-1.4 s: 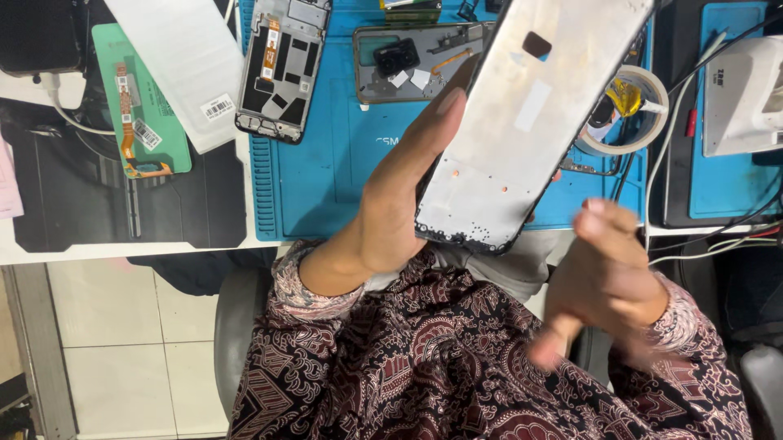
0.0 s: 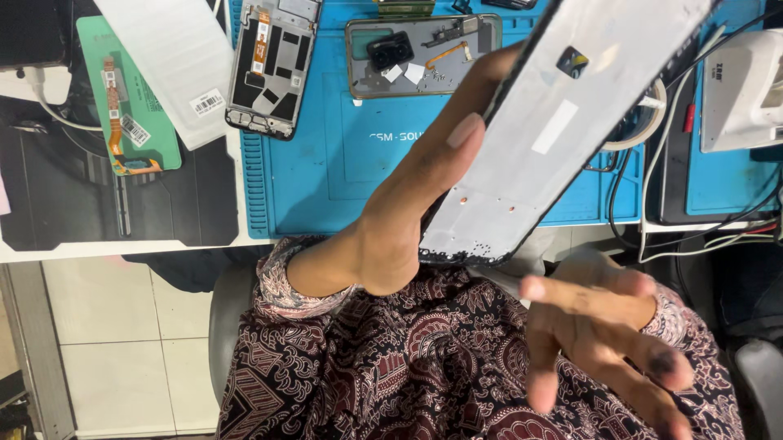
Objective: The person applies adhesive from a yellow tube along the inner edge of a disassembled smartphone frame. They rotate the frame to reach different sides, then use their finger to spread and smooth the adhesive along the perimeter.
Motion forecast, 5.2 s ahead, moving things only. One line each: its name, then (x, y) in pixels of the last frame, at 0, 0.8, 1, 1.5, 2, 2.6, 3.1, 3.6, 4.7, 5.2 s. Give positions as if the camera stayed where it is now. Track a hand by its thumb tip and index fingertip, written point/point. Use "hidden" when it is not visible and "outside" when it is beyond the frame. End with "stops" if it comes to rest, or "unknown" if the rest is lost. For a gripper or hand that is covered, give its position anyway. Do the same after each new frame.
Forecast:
silver smartphone frame with black edge: (557, 122) (573, 129) (573, 130) (581, 135) (548, 143) (528, 143) (479, 138) (467, 127) (468, 100) (481, 121)
left hand: (468, 127)/(522, 81) (495, 127)/(560, 102) (503, 125)/(574, 99) (500, 129)/(571, 103) (481, 139)/(527, 101) (459, 142)/(503, 98) (413, 138)/(458, 99) (408, 130)/(446, 74) (397, 104)/(441, 58) (416, 131)/(456, 83)
right hand: (513, 372)/(663, 433) (536, 350)/(655, 376) (606, 302)/(760, 338) (523, 380)/(600, 386) (554, 303)/(654, 300) (509, 355)/(554, 377) (623, 230)/(773, 208) (508, 257)/(582, 250) (467, 268)/(516, 257) (535, 296)/(608, 300)

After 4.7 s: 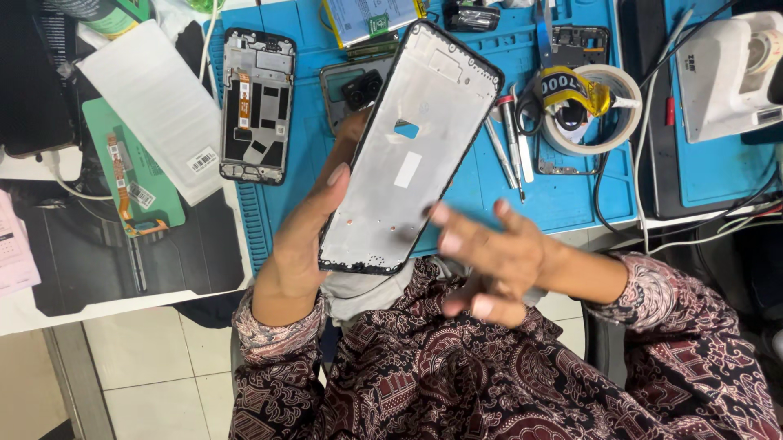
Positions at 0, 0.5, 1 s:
silver smartphone frame with black edge: (410, 150) (422, 170) (415, 207)
left hand: (340, 169)/(384, 113) (353, 195)/(402, 133) (339, 218)/(397, 164)
right hand: (444, 298)/(476, 290) (505, 323)/(557, 329) (574, 271)/(713, 270)

